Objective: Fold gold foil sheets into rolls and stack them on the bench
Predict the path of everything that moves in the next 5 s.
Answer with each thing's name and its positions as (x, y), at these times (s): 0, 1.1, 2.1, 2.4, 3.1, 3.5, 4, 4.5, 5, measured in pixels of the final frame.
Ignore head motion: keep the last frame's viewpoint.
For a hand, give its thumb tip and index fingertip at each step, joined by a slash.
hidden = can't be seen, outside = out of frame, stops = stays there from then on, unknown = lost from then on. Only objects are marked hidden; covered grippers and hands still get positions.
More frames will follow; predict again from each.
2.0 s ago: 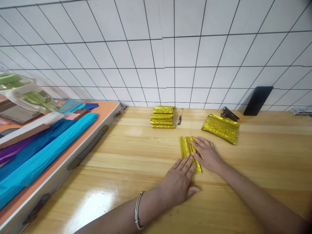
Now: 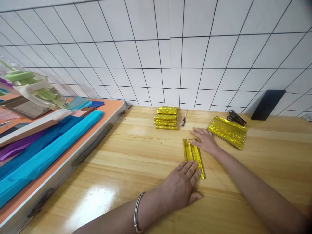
left hand: (204, 197)/(202, 171) (204, 198)/(202, 173) (203, 215)/(206, 178) stops
right hand: (191, 141)/(191, 132) (193, 142)/(186, 140) (192, 143)/(187, 141) (192, 143)/(186, 141) (187, 144)/(185, 138) (189, 136)/(187, 133) (193, 128)/(188, 127) (190, 165)/(180, 152) (188, 154)/(180, 144)

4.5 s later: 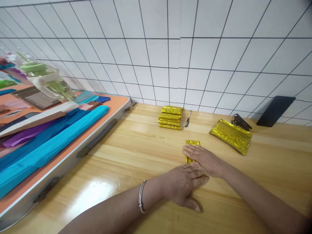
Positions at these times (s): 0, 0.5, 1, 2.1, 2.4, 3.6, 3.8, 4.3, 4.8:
folded gold foil sheet: (194, 158) (194, 159) (195, 163) (196, 164) (196, 163) (197, 175) (197, 175) (196, 175) (201, 178)
left hand: (201, 215)/(210, 179) (203, 220)/(209, 179) outside/(214, 205) (187, 174)/(194, 169) (189, 175)/(196, 169) (202, 208)/(196, 174) (201, 210)/(195, 174) (200, 211)/(196, 174) (199, 214)/(197, 177)
right hand: (192, 166)/(183, 152) (190, 155)/(183, 144) (190, 156)/(183, 145) (190, 156)/(183, 145) (190, 155)/(184, 144) (203, 168)/(205, 160) (204, 171)/(205, 163) (198, 175)/(193, 163) (219, 180)/(214, 166)

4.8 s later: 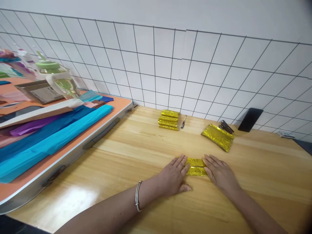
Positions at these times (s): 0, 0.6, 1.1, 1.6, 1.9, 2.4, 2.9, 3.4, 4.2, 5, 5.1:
folded gold foil sheet: (194, 167) (189, 157) (189, 157) (187, 156) (186, 156) (189, 157) (190, 156) (189, 155) (196, 155) (190, 155) (190, 155)
left hand: (192, 190)/(190, 165) (189, 175)/(190, 157) (195, 172)/(193, 152) (186, 171)/(184, 152) (185, 170)/(183, 151) (184, 167)/(183, 152) (178, 163)/(184, 155) (179, 162)/(183, 158) (184, 170)/(190, 167) (179, 165)/(188, 164) (179, 165)/(188, 165)
right hand: (208, 169)/(204, 159) (193, 161)/(192, 149) (192, 161)/(191, 149) unknown

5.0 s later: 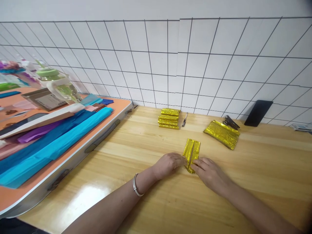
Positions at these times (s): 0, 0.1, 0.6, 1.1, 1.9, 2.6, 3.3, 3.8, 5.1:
left hand: (180, 166)/(189, 165) (179, 166)/(189, 165) (183, 169)/(189, 170) (185, 170)/(188, 171) (187, 165)/(185, 167) (186, 163)/(184, 163) (185, 165)/(184, 162) (185, 166)/(184, 165) (183, 164)/(182, 161)
right hand: (198, 170)/(191, 166) (199, 171)/(192, 167) (200, 174)/(194, 170) (199, 173)/(194, 172) (199, 169)/(197, 170) (198, 167)/(200, 171) (198, 167)/(200, 171) (198, 170)/(199, 172) (198, 167)/(202, 170)

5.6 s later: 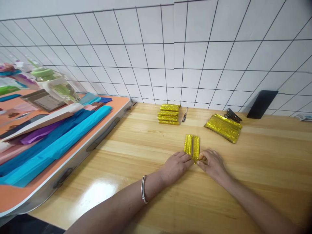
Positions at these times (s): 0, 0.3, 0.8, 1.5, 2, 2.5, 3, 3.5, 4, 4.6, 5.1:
folded gold foil sheet: (192, 148) (192, 149) (191, 149) (192, 149) (191, 148) (192, 148) (192, 150) (192, 149) (192, 149) (195, 151) (198, 153)
left hand: (190, 166)/(194, 163) (190, 168)/(193, 165) (189, 175)/(195, 165) (191, 176)/(197, 164) (191, 177)/(198, 165) (195, 177)/(200, 164) (195, 179)/(200, 165) (190, 181)/(193, 162) (189, 178)/(194, 163) (187, 172)/(191, 160) (185, 160)/(190, 153)
right hand: (199, 162)/(201, 161) (199, 162)/(200, 159) (200, 161)/(200, 159) (201, 164)/(197, 164) (201, 162)/(199, 161) (199, 157)/(200, 155) (201, 158)/(201, 156) (201, 161)/(201, 153) (200, 163)/(196, 163) (197, 170)/(194, 170) (212, 154)/(209, 143)

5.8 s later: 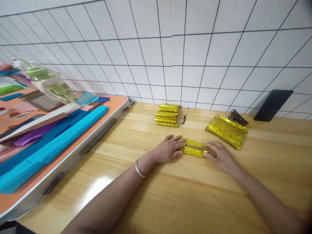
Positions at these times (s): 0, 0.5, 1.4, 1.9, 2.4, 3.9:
folded gold foil sheet: (195, 148) (195, 149) (195, 155) (193, 152) (189, 159) (188, 154)
left hand: (182, 154)/(188, 144) (187, 163)/(189, 143) (187, 159)/(198, 151) (188, 162)/(196, 157) (182, 170)/(187, 165) (184, 167)/(183, 167)
right hand: (206, 154)/(203, 146) (204, 160)/(202, 148) (208, 160)/(200, 148) (207, 161)/(201, 158) (200, 168)/(194, 168) (196, 168)/(197, 170)

